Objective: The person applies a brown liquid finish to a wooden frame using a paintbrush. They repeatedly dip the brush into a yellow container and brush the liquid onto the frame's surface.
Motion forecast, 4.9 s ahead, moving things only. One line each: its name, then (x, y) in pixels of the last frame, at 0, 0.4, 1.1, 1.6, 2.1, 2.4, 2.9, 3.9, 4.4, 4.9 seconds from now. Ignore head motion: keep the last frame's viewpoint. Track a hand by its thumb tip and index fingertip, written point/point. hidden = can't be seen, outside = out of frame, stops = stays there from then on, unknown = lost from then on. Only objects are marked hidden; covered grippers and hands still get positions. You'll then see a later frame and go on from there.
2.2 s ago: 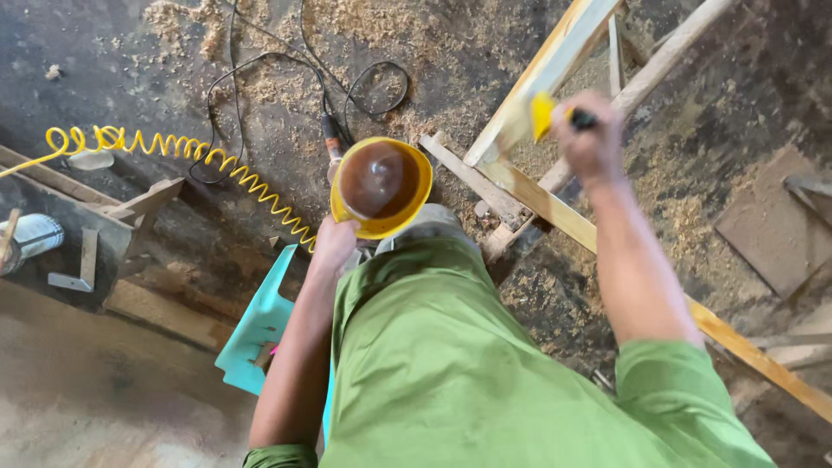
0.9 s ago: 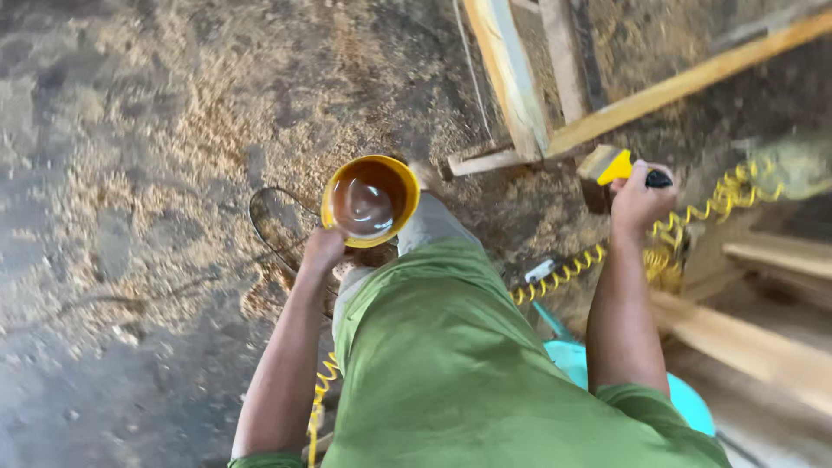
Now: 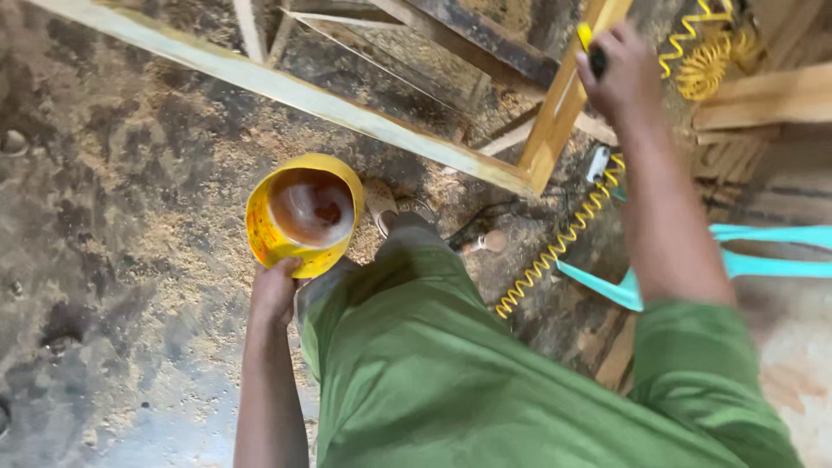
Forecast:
yellow plastic container: (304, 216) (302, 210) (242, 186) (252, 183) (265, 184) (264, 193) (244, 189) (125, 141) (135, 126) (133, 133)
yellow and black paintbrush: (588, 43) (525, 173) (522, 196) (368, 122) (527, 103) (548, 156) (444, 131) (335, 129) (20, 87) (97, 106)
left hand: (296, 258)/(292, 238) (275, 244)/(282, 229) (203, 207)/(216, 212) (217, 206)/(226, 207) (235, 210)/(244, 206) (237, 224)/(247, 216) (216, 219)/(222, 212) (78, 161)/(97, 161) (77, 147)/(95, 153) (81, 151)/(104, 155)
right hand: (583, 58)/(594, 55) (529, 177)/(525, 171) (527, 193)/(528, 198) (377, 134)/(375, 139) (524, 122)/(533, 122) (546, 142)/(563, 141) (440, 146)/(445, 149) (350, 122)/(348, 123) (37, 99)/(41, 96) (110, 92)/(116, 99)

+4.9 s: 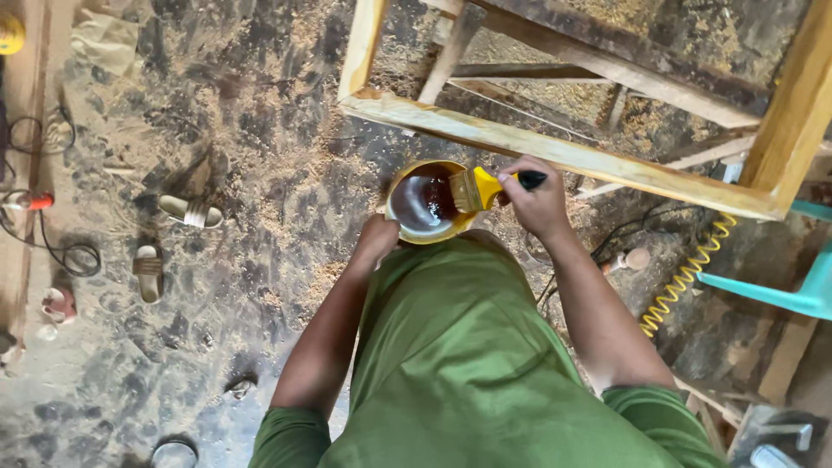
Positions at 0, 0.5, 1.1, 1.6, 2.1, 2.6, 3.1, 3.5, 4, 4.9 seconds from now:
yellow plastic container: (429, 202) (425, 196) (402, 203) (365, 197) (331, 195) (313, 193) (299, 185) (302, 178) (288, 153) (220, 76)
yellow and black paintbrush: (486, 187) (570, 164) (596, 146) (565, 148) (360, 86) (539, 149) (435, 118) (710, 176) (376, 82) outside
left hand: (396, 221)/(401, 222) (399, 221)/(402, 220) (383, 230)/(385, 226) (340, 221)/(345, 215) (302, 219)/(308, 218) (287, 219)/(295, 225) (278, 211)/(283, 210) (280, 205)/(284, 203) (259, 181)/(263, 173) (176, 93)/(192, 101)
right hand: (504, 176)/(502, 180) (604, 164)/(599, 163) (584, 148)/(588, 152) (579, 142)/(578, 148) (354, 91)/(362, 103) (558, 140)/(553, 143) (449, 113)/(452, 112) (701, 177)/(706, 180) (387, 76)/(391, 83) outside/(364, 1)

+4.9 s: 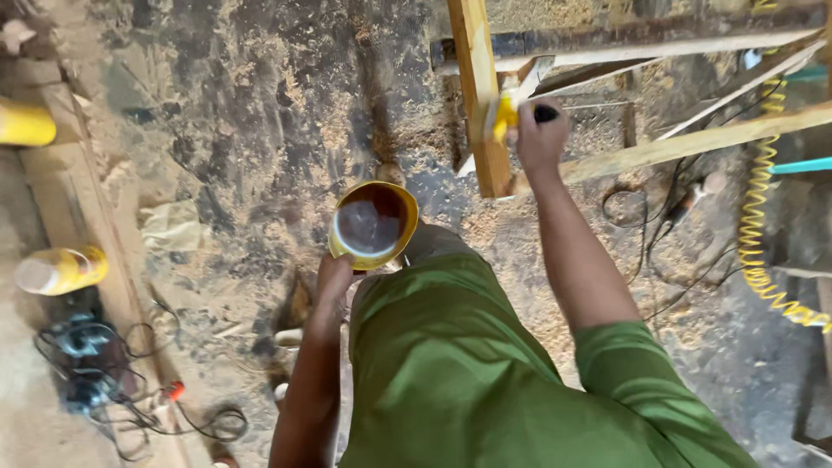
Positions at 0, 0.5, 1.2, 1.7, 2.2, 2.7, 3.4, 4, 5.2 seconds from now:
yellow plastic container: (373, 225) (362, 153) (366, 54) (356, 8) outside outside (523, 27) (532, 34) (545, 17)
yellow and black paintbrush: (507, 116) (547, 162) (529, 157) (481, 1) (542, 214) (539, 188) (539, 185) (561, 109) (546, 146)
left hand: (351, 258)/(356, 256) (328, 171)/(327, 172) (328, 50)/(336, 58) outside/(319, 5) outside outside outside/(492, 9) (500, 6)/(495, 18) outside
right hand: (522, 102)/(519, 116) (564, 154)/(564, 159) (545, 163)/(539, 167) (489, 19)/(487, 22) (537, 226)/(534, 227) (551, 201)/(549, 201) (550, 192)/(548, 195) (555, 107)/(553, 118) (561, 135)/(559, 149)

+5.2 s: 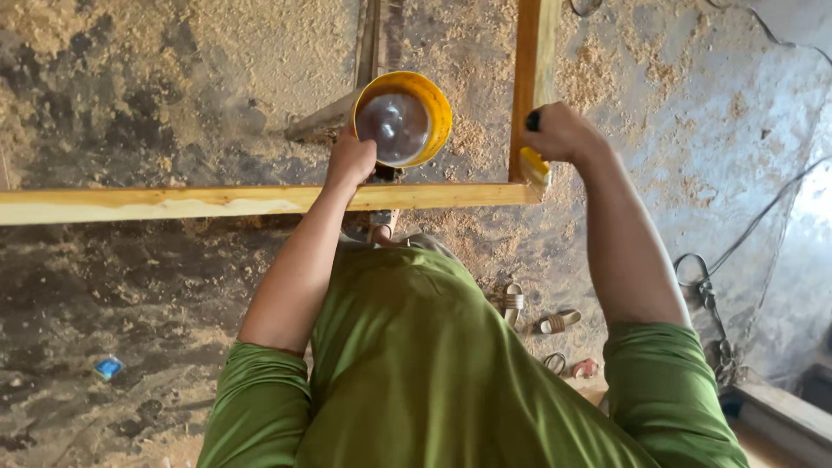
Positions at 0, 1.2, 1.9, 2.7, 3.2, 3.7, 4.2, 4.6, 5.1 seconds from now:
yellow plastic container: (402, 120) (403, 119) (361, 141) (246, 260) (146, 334) (43, 317) outside outside outside
yellow and black paintbrush: (533, 157) (557, 210) (393, 154) (225, 287) (103, 359) (78, 239) (274, 217) (165, 207) (278, 206)
left hand: (367, 146)/(363, 127) (368, 148)/(373, 144) (330, 196)/(326, 169) (256, 315)/(240, 296) (149, 385)/(138, 360) (41, 370)/(49, 347) outside outside outside
right hand: (526, 138)/(541, 146) (566, 205)/(567, 210) (403, 145)/(410, 142) (221, 280)/(226, 271) (102, 354)/(106, 343) (96, 224)/(106, 219) (282, 210)/(282, 209) (178, 209)/(185, 212) (273, 201)/(278, 204)

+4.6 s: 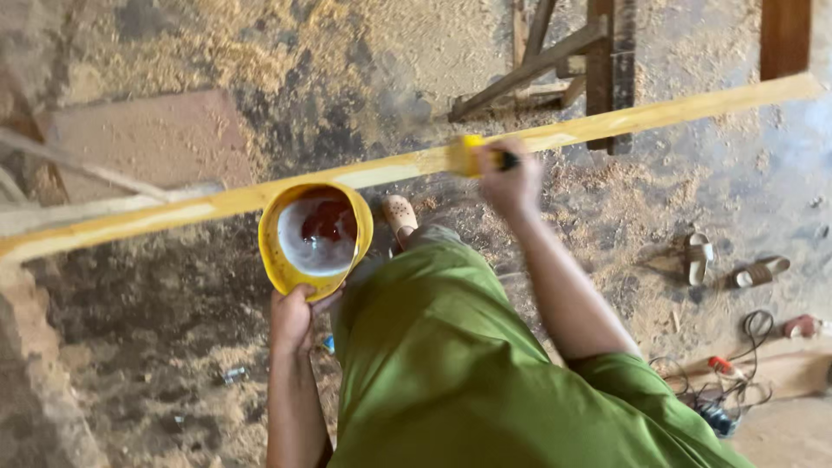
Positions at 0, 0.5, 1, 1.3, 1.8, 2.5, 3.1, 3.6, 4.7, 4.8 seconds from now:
yellow plastic container: (316, 239) (327, 232) (317, 235) (289, 252) (249, 267) (224, 280) (197, 297) (161, 297) (39, 316) (35, 321)
yellow and black paintbrush: (474, 156) (575, 134) (523, 125) (331, 179) (388, 159) (351, 186) (461, 149) (348, 158) (125, 228) (50, 254)
left hand: (308, 287)/(315, 269) (314, 277)/(321, 257) (308, 280)/(321, 267) (284, 301)/(297, 288) (241, 314)/(251, 297) (213, 321)/(222, 306) (195, 342)/(204, 323) (163, 341)/(174, 323) (30, 358)/(48, 341) (28, 364)/(47, 344)
right hand: (488, 155)/(490, 158) (571, 130)/(573, 133) (524, 121)/(526, 132) (337, 175)/(343, 172) (403, 162)/(395, 165) (355, 187)/(352, 187) (477, 136)/(482, 142) (340, 152)/(347, 135) (126, 221)/(137, 223) (63, 261)/(65, 256)

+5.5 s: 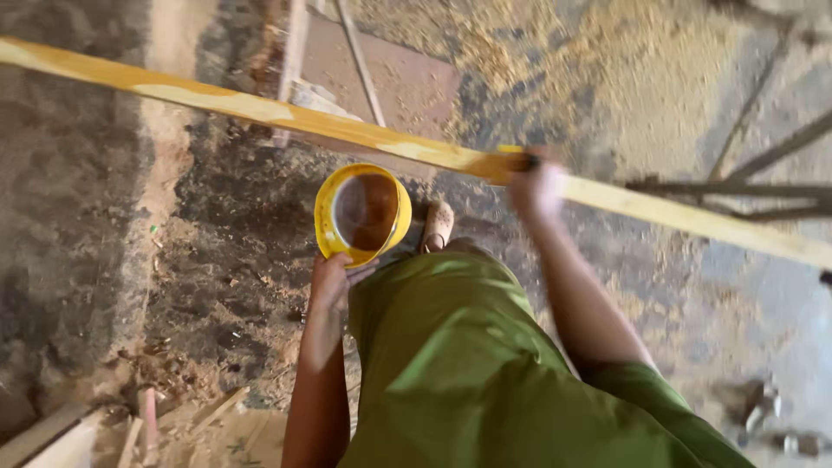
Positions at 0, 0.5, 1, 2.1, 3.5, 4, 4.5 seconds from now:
yellow plastic container: (363, 214) (316, 218) (270, 202) (255, 190) (102, 168) (121, 169) (95, 159)
yellow and black paintbrush: (511, 159) (532, 163) (321, 123) (188, 160) (338, 131) (141, 91) (304, 102)
left hand: (347, 255)/(356, 241) (302, 260)/(312, 245) (245, 235)/(257, 223) (242, 238)/(244, 222) (72, 205)/(85, 182) (90, 205)/(112, 197) (69, 200)/(90, 190)
right hand: (519, 166)/(524, 150) (538, 170)/(542, 161) (338, 132)/(340, 128) (203, 161)/(206, 156) (341, 125)/(349, 128) (159, 94)/(159, 91) (306, 98)/(309, 108)

